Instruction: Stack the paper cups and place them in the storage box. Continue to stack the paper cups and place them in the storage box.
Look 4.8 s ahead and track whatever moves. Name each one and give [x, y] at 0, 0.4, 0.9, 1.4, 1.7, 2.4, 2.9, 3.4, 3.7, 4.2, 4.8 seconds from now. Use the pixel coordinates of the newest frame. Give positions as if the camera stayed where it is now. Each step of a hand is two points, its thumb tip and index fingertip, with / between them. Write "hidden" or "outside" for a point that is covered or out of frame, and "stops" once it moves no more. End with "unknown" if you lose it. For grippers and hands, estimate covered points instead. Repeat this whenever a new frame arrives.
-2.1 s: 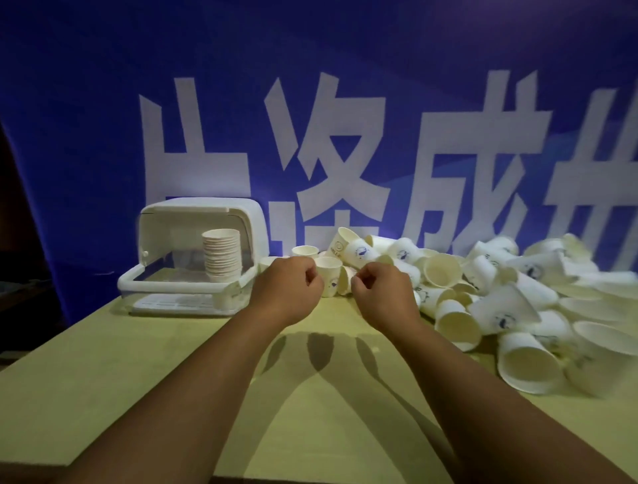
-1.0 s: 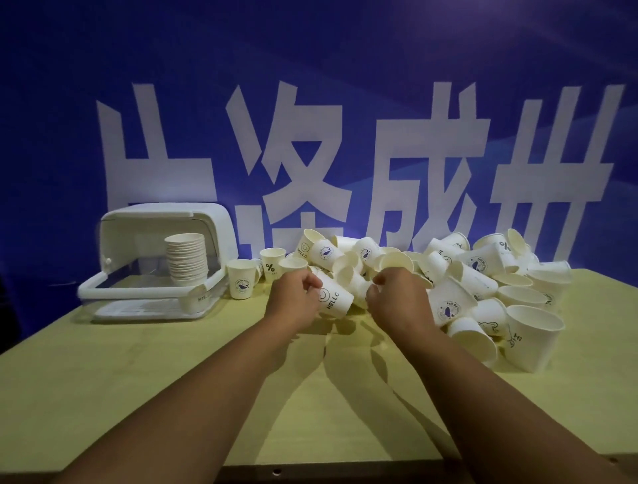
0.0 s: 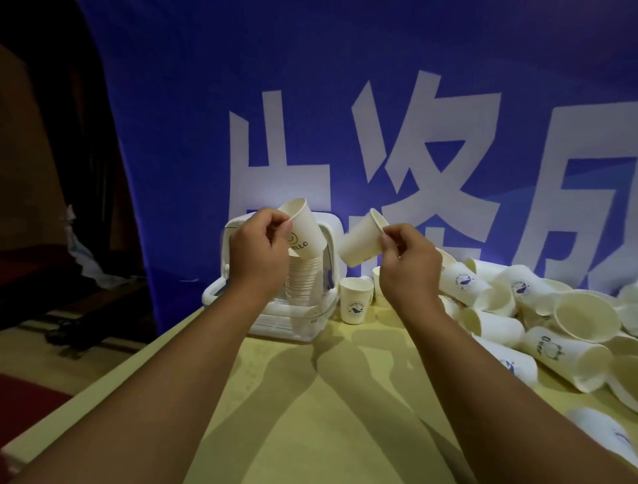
tall stack of paper cups: [304, 284] [304, 284] [304, 284] [304, 284] [303, 278] [269, 268] [261, 265] stops
HELLO smiley paper cup: [303, 230] [299, 239] [305, 249] hidden hidden hidden hidden hidden hidden hidden hidden
white paper cup: [362, 239] [342, 215] [310, 214] [302, 246] [303, 248] hidden hidden hidden hidden hidden hidden
whale logo paper cup: [603, 433] [603, 433] [603, 433] [603, 433] [603, 433] [603, 433] [603, 433] [603, 433] [603, 433] [603, 433] [465, 377]
whale logo paper cup: [508, 363] [508, 363] [508, 363] [508, 363] [508, 363] [508, 363] [508, 363] [508, 363] [508, 363] [498, 349] [485, 332]
left hand: [288, 221]/[290, 221] [288, 229]/[291, 232] [301, 252]/[292, 237] [299, 262]/[279, 227] [289, 257]/[283, 238] [262, 260]/[255, 243] [255, 254]/[249, 241] [256, 260]/[255, 267] [291, 282]/[290, 292] [440, 370]/[450, 372] [417, 398]/[443, 362]
right hand: [384, 235]/[382, 232] [360, 210]/[359, 204] [328, 220]/[325, 217] [313, 234]/[321, 220] [304, 250]/[317, 241] [267, 271]/[279, 250] [255, 257]/[267, 245] [279, 261]/[278, 267] [321, 291]/[318, 299] [472, 342]/[464, 346] [506, 383]/[493, 345]

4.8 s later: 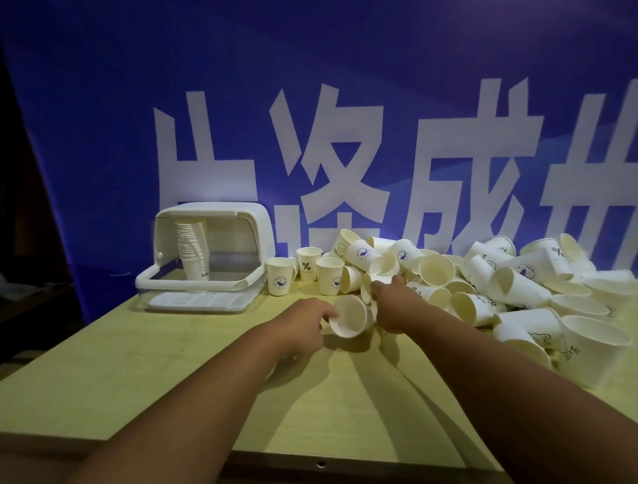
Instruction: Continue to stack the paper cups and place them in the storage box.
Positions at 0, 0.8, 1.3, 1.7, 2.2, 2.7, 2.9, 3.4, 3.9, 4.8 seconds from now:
whale logo paper cup: [351, 316] [253, 263] [223, 254] [232, 277] [232, 286] [232, 286] [232, 286] [232, 286] [232, 286] hidden
whale logo paper cup: [375, 288] [316, 269] [268, 233] [248, 238] [233, 272] [234, 273] [234, 273] [232, 271] [232, 271] hidden
whale logo paper cup: [280, 275] [280, 275] [280, 275] [280, 275] [280, 275] [280, 275] [280, 275] [281, 266] [281, 273] [225, 253]
whale logo paper cup: [330, 275] [330, 275] [330, 275] [330, 275] [330, 275] [330, 275] [330, 275] [327, 262] [306, 245] [253, 214]
left hand: [317, 335]/[338, 309] [242, 256]/[244, 265] [217, 251]/[219, 259] [230, 268]/[228, 268] [220, 260]/[215, 250] [229, 266]/[225, 263] [248, 266]/[253, 266] [284, 283]/[290, 260] [277, 265]/[279, 266] [212, 250]/[217, 255]
right hand: [380, 318]/[374, 294] [323, 261]/[320, 264] [279, 227]/[277, 229] [257, 235]/[256, 235] [242, 255]/[247, 251] [249, 263]/[252, 259] [280, 260]/[276, 265] [321, 265]/[322, 265] [307, 242]/[306, 246] [262, 220]/[261, 218]

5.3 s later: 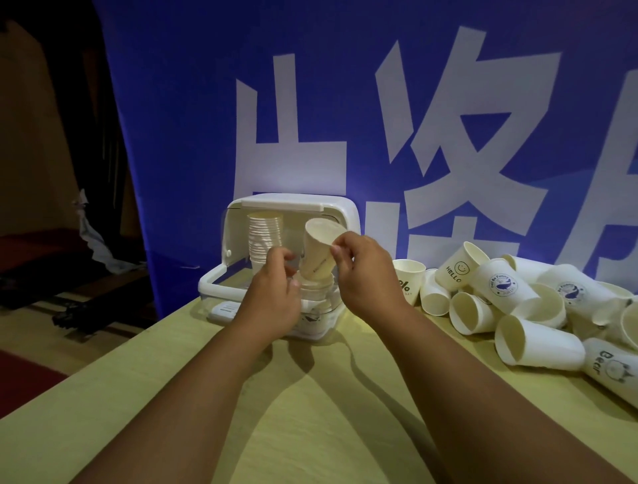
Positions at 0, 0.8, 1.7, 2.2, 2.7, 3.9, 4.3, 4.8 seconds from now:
whale logo paper cup: [321, 248] [314, 281] [326, 291] [326, 291] [326, 291] hidden hidden hidden
whale logo paper cup: hidden hidden outside outside outside [310, 245] [315, 257] [317, 275]
cartoon print paper cup: hidden hidden hidden outside outside [383, 249] [364, 242] [332, 243]
left hand: [298, 276]/[296, 257] [301, 273]/[296, 271] [568, 379]/[562, 402] outside outside [293, 249]/[293, 259] [299, 258]/[298, 257] [297, 267]/[296, 249]
right hand: [333, 246]/[330, 247] [328, 275]/[333, 265] outside outside outside [393, 252]/[390, 248] [375, 247]/[370, 239] [342, 248]/[338, 242]

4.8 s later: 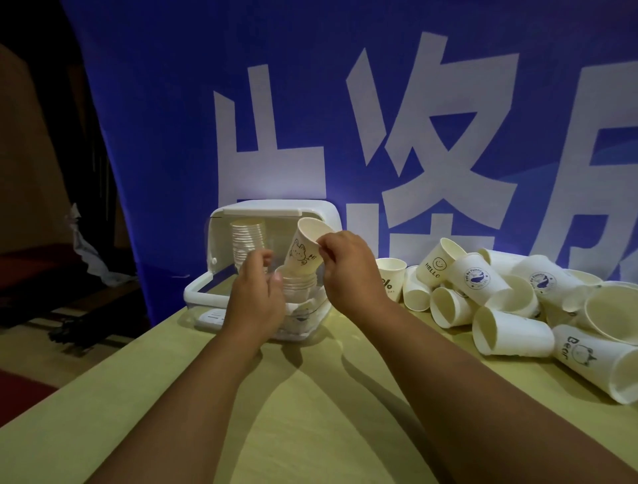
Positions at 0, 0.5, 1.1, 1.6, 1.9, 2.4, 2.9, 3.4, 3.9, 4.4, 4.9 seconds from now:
cartoon print paper cup: [308, 247] [293, 276] [292, 278] [292, 279] [292, 279] [292, 279] [292, 279] [292, 279] hidden hidden hidden
Hi cat paper cup: outside outside outside outside outside outside [579, 388] [388, 317] [304, 258] [278, 245] [293, 274]
white paper cup: hidden hidden hidden hidden outside outside outside [465, 319] [366, 267] [335, 233] [321, 225]
left hand: [276, 271]/[275, 254] [279, 266]/[277, 276] [321, 272]/[312, 291] outside/[624, 401] unknown
right hand: [318, 251]/[315, 245] [307, 277]/[305, 264] [344, 251]/[340, 255] outside outside outside outside [439, 313]/[469, 280] [346, 263]/[372, 243] [320, 228]/[354, 209] [310, 222]/[345, 199]

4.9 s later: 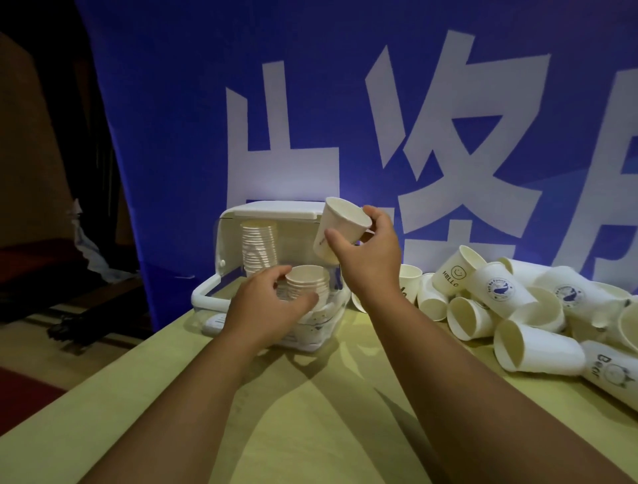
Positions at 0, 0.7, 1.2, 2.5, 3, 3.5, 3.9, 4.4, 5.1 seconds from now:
white paper cup: [340, 230] [307, 276] [311, 278] [311, 278] [311, 278] [311, 278] hidden hidden hidden
Deer print paper cup: hidden hidden hidden outside outside [420, 327] [325, 261] [295, 251] [309, 273]
blue logo paper cup: hidden hidden hidden outside outside [506, 330] [392, 253] [355, 220] [338, 214]
left hand: [315, 292]/[297, 264] [289, 269]/[288, 263] [305, 276]/[298, 285] outside outside [419, 319]/[411, 329] [310, 257]/[304, 276] [283, 243]/[282, 259] [319, 292]/[288, 252]
right hand: [329, 227]/[365, 204] [312, 264]/[324, 255] [335, 283]/[340, 279] outside outside [517, 327]/[517, 317] [412, 257]/[409, 253] [377, 226]/[377, 218] [351, 228]/[348, 221]

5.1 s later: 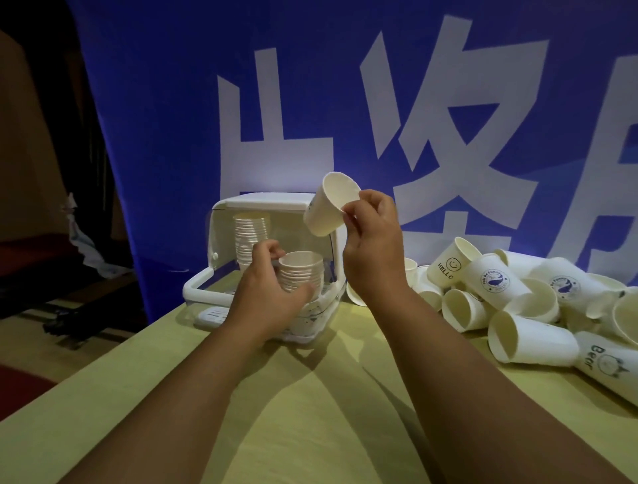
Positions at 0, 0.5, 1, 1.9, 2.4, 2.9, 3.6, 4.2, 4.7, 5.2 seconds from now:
blue logo paper cup: [330, 204] [303, 241] [298, 262] [303, 262] [303, 262] [303, 262] hidden hidden hidden hidden
percent sign paper cup: [533, 340] [533, 340] [533, 340] [533, 340] [533, 340] [494, 330] [363, 282] [300, 223] [304, 252] [298, 257]
Deer print paper cup: [608, 367] [608, 367] [608, 367] [608, 367] [608, 367] [555, 354] [461, 265] [357, 217] [343, 210] [325, 206]
left hand: [312, 284]/[280, 243] [301, 276]/[268, 231] [285, 260]/[279, 250] [462, 324]/[449, 342] [556, 383]/[551, 353] [479, 329]/[478, 318] [348, 261]/[350, 270] [273, 207]/[279, 213] [288, 249]/[293, 257] [288, 257]/[270, 227]
right hand: [344, 219]/[341, 211] [318, 247]/[311, 234] [311, 253]/[316, 245] [516, 325]/[515, 327] [602, 360]/[625, 356] [605, 351]/[590, 348] [492, 259]/[500, 241] [377, 210]/[378, 200] [362, 208]/[363, 201] [324, 227]/[321, 218]

